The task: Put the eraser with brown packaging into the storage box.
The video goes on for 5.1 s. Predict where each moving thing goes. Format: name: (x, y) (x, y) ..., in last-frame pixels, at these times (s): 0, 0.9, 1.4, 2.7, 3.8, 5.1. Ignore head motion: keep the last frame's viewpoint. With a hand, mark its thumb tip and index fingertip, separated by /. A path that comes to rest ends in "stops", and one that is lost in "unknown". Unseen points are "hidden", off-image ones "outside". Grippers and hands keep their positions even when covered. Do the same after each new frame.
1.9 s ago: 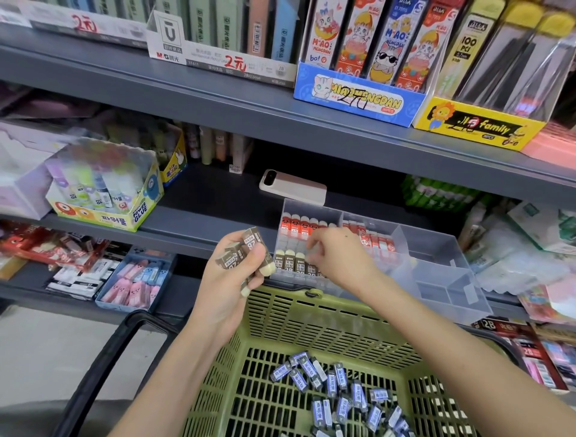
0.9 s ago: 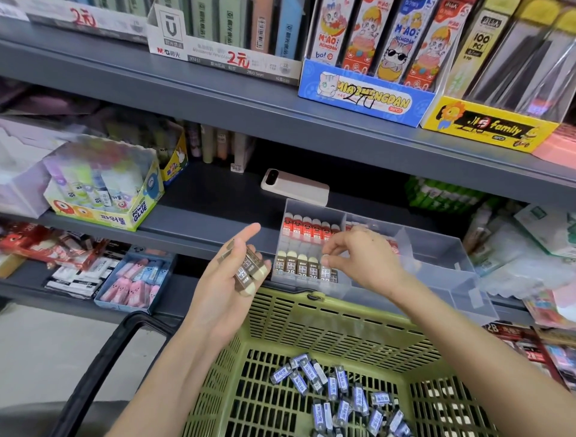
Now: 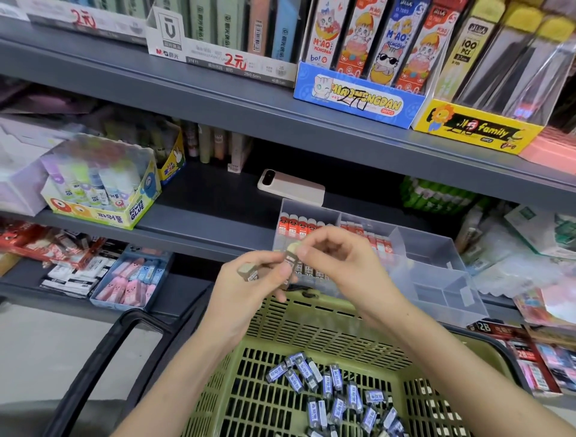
bunch of brown erasers: (249, 271) (245, 271) (257, 261) hidden hidden hidden
brown eraser: (292, 255) (331, 266) hidden hidden hidden hidden
left hand: (295, 264)/(291, 251) (239, 254)/(249, 236) (245, 241)/(251, 237) (268, 270)/(268, 247) (213, 382)/(213, 346) (298, 366)/(281, 363)
right hand: (294, 250)/(296, 252) (329, 244)/(327, 246) (271, 271)/(278, 274) (304, 262)/(300, 260) outside (278, 402)/(274, 398)

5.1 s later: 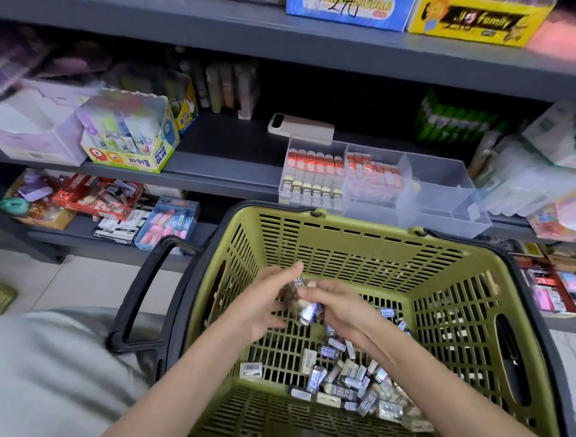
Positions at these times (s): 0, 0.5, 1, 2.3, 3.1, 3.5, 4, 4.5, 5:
bunch of brown erasers: hidden (302, 259) (252, 180) (269, 195) (257, 197) (253, 194) (249, 194) (253, 184) (249, 177)
brown eraser: hidden (345, 240) (308, 183) hidden hidden hidden hidden hidden hidden
brown eraser: hidden hidden hidden hidden (266, 198) (263, 192) (331, 161) (318, 187) (318, 188)
left hand: (308, 268)/(296, 273) (311, 241)/(307, 240) (249, 151)/(251, 158) (283, 175)/(282, 172) (259, 172)/(261, 169) (256, 167)/(258, 165) (255, 162)/(256, 177) (255, 171)/(262, 170) (263, 169)/(266, 164)
right hand: (293, 297)/(290, 295) (338, 236)/(334, 225) (311, 170)/(312, 179) (289, 185)/(295, 181) (312, 186)/(310, 180) (260, 200)/(273, 199) (344, 153)/(336, 150) (330, 178)/(315, 177) (272, 183)/(278, 182)

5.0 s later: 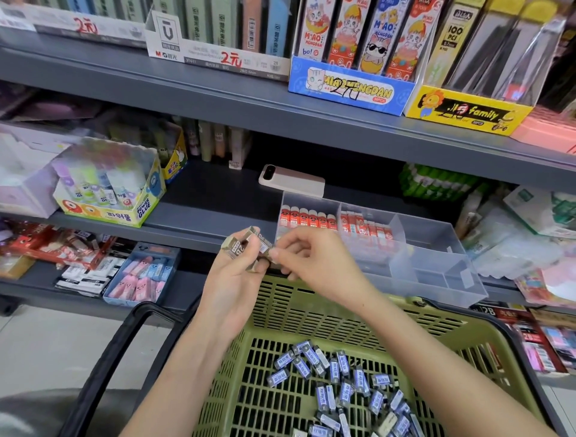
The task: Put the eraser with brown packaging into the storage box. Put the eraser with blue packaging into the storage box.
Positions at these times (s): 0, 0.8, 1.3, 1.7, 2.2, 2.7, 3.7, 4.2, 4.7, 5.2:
bunch of brown erasers: (241, 245) (255, 253) (279, 248) (340, 237) (358, 223) (332, 251) hidden hidden hidden hidden
brown eraser: (261, 244) (327, 253) hidden hidden hidden hidden hidden hidden hidden hidden
left hand: (258, 238)/(260, 231) (248, 237)/(270, 224) (284, 242)/(283, 239) (333, 242)/(335, 237) (340, 271)/(335, 255) (329, 274)/(327, 264) (284, 321)/(286, 287) (288, 369)/(296, 348) (303, 385)/(309, 370) (299, 386)/(299, 388)
right hand: (266, 253)/(273, 252) (334, 244)/(328, 240) (306, 230)/(301, 224) (343, 215)/(340, 225) (348, 234)/(363, 227) (319, 254)/(321, 240) outside/(363, 431) outside/(342, 419) outside outside

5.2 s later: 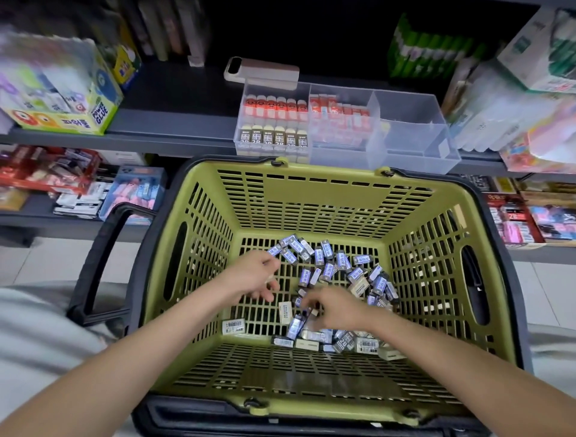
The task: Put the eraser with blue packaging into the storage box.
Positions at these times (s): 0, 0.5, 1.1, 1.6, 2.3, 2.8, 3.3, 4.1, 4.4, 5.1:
brown eraser: hidden (322, 326) (266, 265) (241, 243) (259, 270) (262, 268) (261, 265) (299, 167) (318, 148) (330, 136)
cream eraser: hidden (356, 287) (356, 287) (356, 287) (356, 287) (357, 288) (377, 233) (425, 102) (399, 112) (390, 117)
cream eraser: (285, 313) (285, 313) (285, 313) (280, 309) (278, 258) (281, 259) (279, 251) (319, 152) (337, 131) (349, 113)
cream eraser: hidden (260, 253) (281, 252) (257, 230) hidden hidden hidden hidden hidden hidden
left hand: (279, 263)/(282, 266) (269, 237)/(280, 241) (302, 240)/(302, 237) (271, 215)/(271, 197) (303, 250)/(300, 247) (304, 244)/(307, 241) (303, 242)/(301, 239) (341, 136)/(344, 130) (360, 118)/(360, 112) (365, 65)/(362, 104)
right hand: (309, 325)/(299, 306) (315, 339)/(320, 323) (269, 266)/(259, 242) (271, 318)/(288, 304) (317, 257)/(320, 261) (362, 313)/(370, 299) (344, 288)/(353, 277) (431, 102)/(432, 98) (395, 110)/(403, 102) (374, 81)/(367, 86)

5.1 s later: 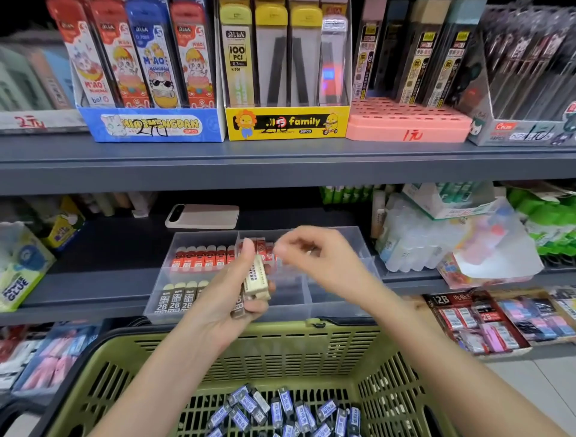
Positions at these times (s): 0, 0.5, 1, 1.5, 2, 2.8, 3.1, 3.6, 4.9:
brown eraser: hidden (266, 258) (272, 253) (282, 244) (209, 276) hidden hidden hidden hidden
brown eraser: (238, 305) (249, 279) (248, 279) (237, 286) (109, 303) (119, 301) (126, 299) (186, 280) hidden
cream eraser: (256, 277) (326, 227) (310, 252) hidden hidden hidden hidden hidden hidden
cream eraser: hidden hidden (264, 267) (254, 268) (123, 279) (130, 278) (136, 277) (110, 284) (168, 286)
blue eraser: hidden hidden hidden hidden hidden (123, 289) (130, 287) (105, 304) (270, 274)
left hand: (256, 240)/(275, 258) (260, 235)/(271, 250) (267, 227)/(286, 235) (258, 232)/(269, 243) (113, 242)/(133, 252) (107, 251)/(124, 256) (109, 242)/(126, 248) (98, 257)/(103, 259) (173, 283)/(179, 256)
right hand: (273, 248)/(271, 248) (332, 229)/(327, 214) (313, 244)/(304, 241) (288, 246)/(283, 244) (203, 267)/(219, 255) (131, 273)/(135, 289) (120, 309)/(125, 300) (190, 277)/(189, 277) (275, 274)/(276, 264)

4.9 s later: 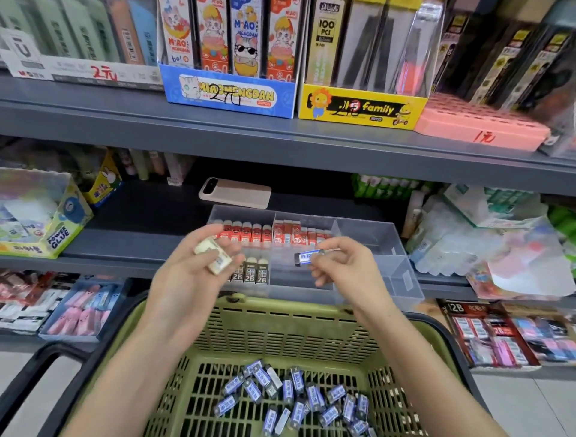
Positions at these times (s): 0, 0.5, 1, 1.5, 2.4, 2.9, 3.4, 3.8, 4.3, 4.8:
cream eraser: (212, 255) (211, 259) (225, 264) (355, 223) (345, 238) hidden hidden hidden hidden hidden
bunch of blue erasers: hidden hidden hidden hidden hidden (244, 401) (244, 401) (255, 389) (232, 403) (205, 384)
pair of blue erasers: (276, 421) (276, 421) (276, 421) (276, 421) (276, 421) (276, 421) (276, 421) (276, 421) (276, 421) (254, 381)
left hand: (219, 253)/(228, 228) (209, 258)/(222, 248) (225, 267)/(230, 253) (251, 268)/(255, 260) (246, 285)/(253, 276) (222, 358)/(231, 347) (233, 376)/(241, 370) (256, 384)/(261, 389) (247, 381)/(264, 381) (220, 346)/(234, 352)
right hand: (314, 258)/(315, 249) (284, 287)/(284, 287) (250, 254)/(251, 269) (350, 224)/(354, 221) (358, 233)/(356, 213) (302, 415)/(316, 368) (296, 429)/(295, 404) (292, 394)/(294, 371) (284, 383)/(298, 358) (242, 397)/(263, 365)

